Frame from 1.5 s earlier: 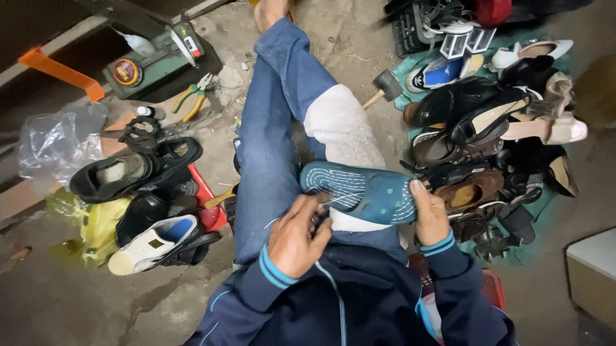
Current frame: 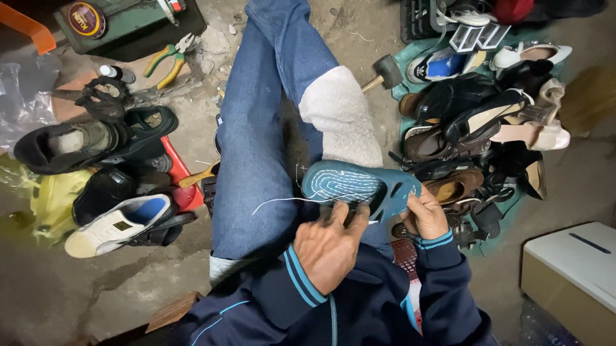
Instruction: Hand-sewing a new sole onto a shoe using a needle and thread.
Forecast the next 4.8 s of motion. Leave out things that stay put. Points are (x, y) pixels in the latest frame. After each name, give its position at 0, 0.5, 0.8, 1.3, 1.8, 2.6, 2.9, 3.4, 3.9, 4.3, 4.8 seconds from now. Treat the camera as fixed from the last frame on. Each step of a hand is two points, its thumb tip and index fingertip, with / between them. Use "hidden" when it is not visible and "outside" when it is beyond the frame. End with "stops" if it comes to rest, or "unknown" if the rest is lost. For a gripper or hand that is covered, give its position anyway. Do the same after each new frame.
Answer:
teal clog with stitched sole: (362, 189) (350, 198) (342, 202) (334, 202) (338, 198) (293, 209) (302, 207) (316, 209) (294, 212) (311, 214) (280, 214)
wooden-handled sewing awl: (327, 215) (300, 214) (293, 217) (293, 217) (293, 214) (261, 207) (266, 207) (271, 210) (244, 217) (266, 221) (206, 214)
white sewing thread: (286, 200) hidden hidden hidden hidden (397, 185) (380, 192) (349, 206) (314, 221) (299, 221) (286, 221)
left hand: (353, 227)/(364, 204) (314, 222)/(323, 203) (312, 221)/(318, 213) (317, 224)/(318, 215) (314, 217)/(314, 225) (273, 216)/(277, 200) (286, 221)/(284, 200) (294, 219)/(280, 212) (258, 217)/(240, 225) (287, 226)/(278, 217) (226, 218)/(187, 234)
right hand: (406, 190)/(402, 199) (374, 218)/(385, 210) (361, 234)/(372, 232) (355, 243)/(362, 231) (358, 233)/(355, 221) (403, 192)/(424, 178) (347, 218)/(352, 221) (346, 216)/(335, 203) (335, 233)/(332, 218) (341, 245)/(328, 234) (332, 237)/(328, 218)

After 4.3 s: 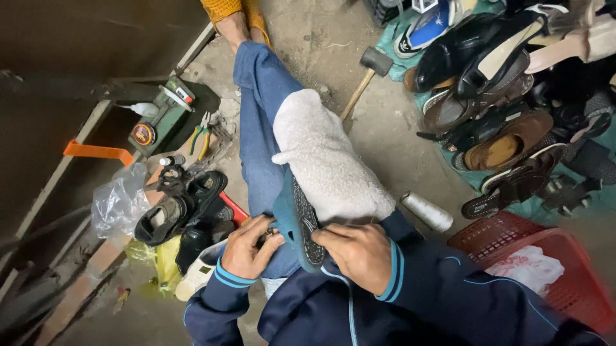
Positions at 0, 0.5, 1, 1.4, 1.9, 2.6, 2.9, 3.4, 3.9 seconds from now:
teal clog with stitched sole: (298, 220) (286, 228) (290, 221) (284, 225) (338, 185) (329, 183) (326, 182) (327, 184) (299, 212)
wooden-handled sewing awl: (265, 236) (239, 244) (250, 247) (248, 244) (265, 234) (270, 221) (271, 216) (274, 209) (241, 239)
white sewing thread: (298, 228) (300, 231) (271, 227) (268, 222) (288, 214) (318, 204) (328, 193) (297, 200) (341, 194)
left hand: (281, 235)/(278, 231) (254, 243)/(229, 263) (272, 241)/(247, 256) (265, 235)/(258, 247) (279, 222)/(282, 213) (306, 198)/(299, 212) (312, 186)/(313, 189) (287, 205)/(288, 210) (241, 212)/(241, 230)
right hand: (324, 240)/(310, 234) (312, 235)/(303, 219) (325, 240)/(320, 250) (286, 270)/(294, 213) (376, 170)/(375, 188) (366, 162)/(367, 182) (364, 163)/(365, 182) (364, 170)/(369, 187) (393, 168)/(389, 169)

